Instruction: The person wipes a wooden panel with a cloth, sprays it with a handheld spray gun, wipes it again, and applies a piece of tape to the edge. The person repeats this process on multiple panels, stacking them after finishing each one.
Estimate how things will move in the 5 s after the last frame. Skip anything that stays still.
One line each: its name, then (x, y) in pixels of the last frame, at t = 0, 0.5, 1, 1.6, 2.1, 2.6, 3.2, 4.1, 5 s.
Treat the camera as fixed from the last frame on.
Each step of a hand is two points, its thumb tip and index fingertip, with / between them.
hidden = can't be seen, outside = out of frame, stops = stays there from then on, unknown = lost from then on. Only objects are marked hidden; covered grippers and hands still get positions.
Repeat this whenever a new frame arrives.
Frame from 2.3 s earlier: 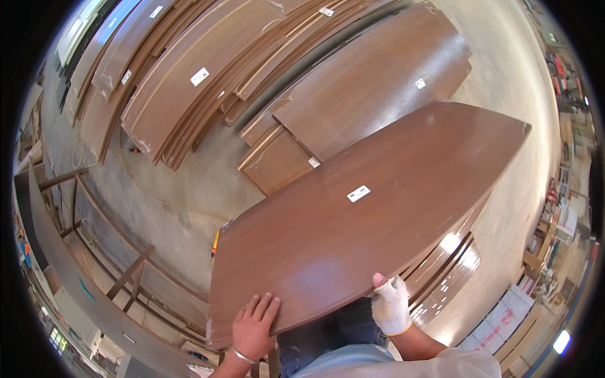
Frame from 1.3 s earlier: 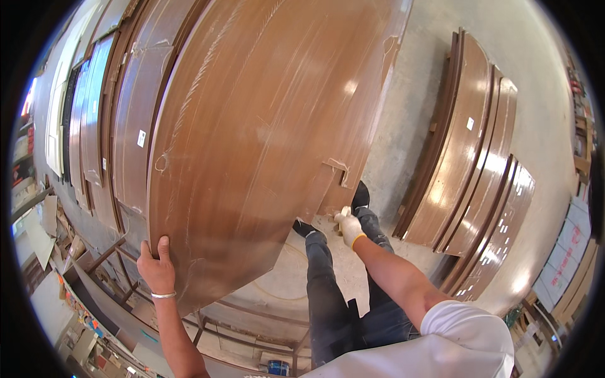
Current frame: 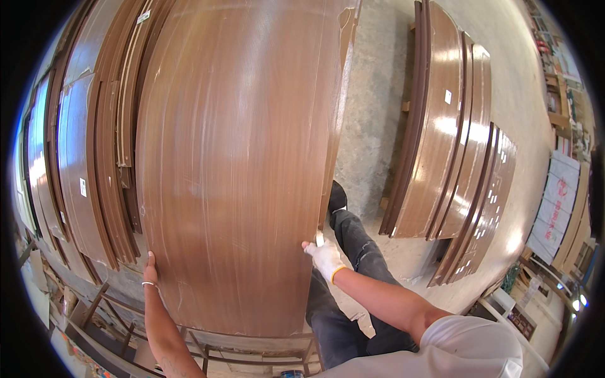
large brown wooden panel: (236, 151) (254, 157) (255, 139) (257, 135) (254, 142) (262, 138) (275, 147) (257, 138) (257, 132)
roll of white tape: (320, 239) (325, 263) (330, 222) (325, 223) (330, 220) (335, 216) (334, 249) (327, 219) (332, 204)
left hand: (150, 250)/(157, 255) (166, 263)/(174, 270) (168, 226)/(164, 230) (207, 274)/(195, 279) (243, 294)/(249, 295) (251, 290)/(254, 292) (238, 304)/(244, 302) (234, 291)/(237, 291) (241, 284)/(242, 289)
right hand: (306, 246)/(308, 246) (313, 268)/(316, 266) (320, 226)/(320, 225) (317, 228)/(317, 225) (324, 225)/(323, 225) (327, 221)/(327, 217) (320, 255)/(319, 247) (314, 225)/(313, 217) (322, 216)/(321, 208)

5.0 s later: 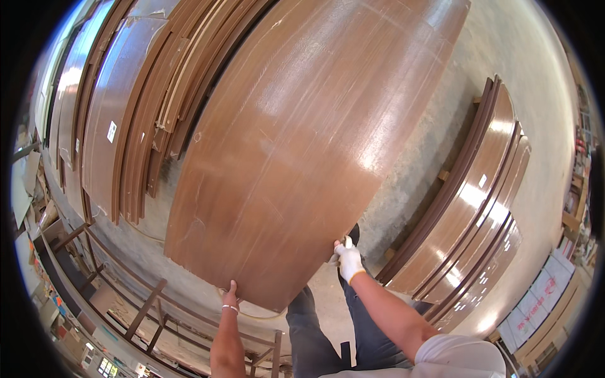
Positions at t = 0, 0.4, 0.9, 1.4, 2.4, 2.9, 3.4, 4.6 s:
large brown wooden panel: (302, 146) (303, 145) (309, 135) (308, 142) (321, 139) (317, 141) (320, 131) (325, 119)
roll of white tape: (348, 242) (353, 234) (357, 226) (361, 230) (357, 239) (356, 243) (377, 237) (275, 240)
left hand: (232, 280)/(229, 283) (236, 277)/(231, 278) (242, 271)/(238, 275) (243, 267)/(237, 269) (262, 245)/(263, 244) (268, 246)/(273, 247) (284, 251)/(290, 248) outside
right hand: (335, 250)/(337, 243) (340, 240)/(342, 232) (346, 230)/(346, 224) (351, 238)/(354, 226) (347, 241)/(347, 241) (346, 248)/(345, 245) (371, 244)/(368, 234) (282, 252)/(278, 238)

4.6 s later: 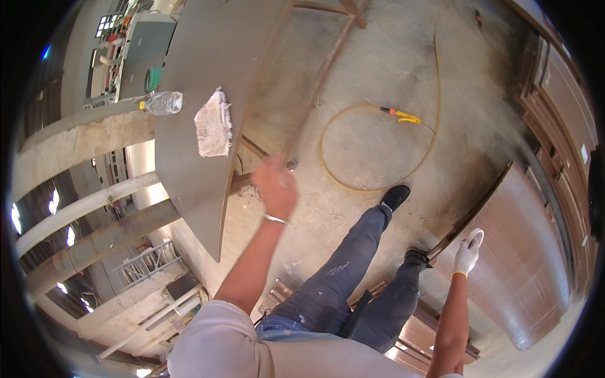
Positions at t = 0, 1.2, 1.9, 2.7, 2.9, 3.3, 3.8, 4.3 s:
roll of white tape: (475, 237) (485, 298) (409, 256) (414, 230) (411, 230) (417, 215) (463, 249) (538, 247)
off-white wiping cloth: (214, 125) (427, 254) (546, 304) (437, 230) (437, 244) (408, 261) (482, 291) (420, 250)
left hand: (283, 172)/(278, 158) (486, 277)/(479, 276) (418, 257)/(411, 260) (419, 232)/(418, 239) (417, 229)/(415, 236) (423, 216)/(422, 218) (472, 246)/(461, 252) (533, 259)/(537, 250)
right hand: (466, 242)/(473, 236) (476, 308)/(474, 295) (532, 295)/(535, 296) (458, 239)/(457, 227) (462, 242)/(459, 233) (434, 271)/(433, 264) (474, 288)/(485, 284) (458, 299)/(464, 291)

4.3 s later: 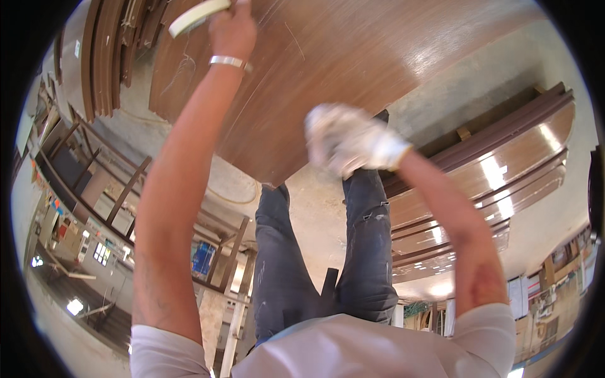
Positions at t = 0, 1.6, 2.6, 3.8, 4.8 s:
roll of white tape: (199, 17) hidden outside hidden hidden

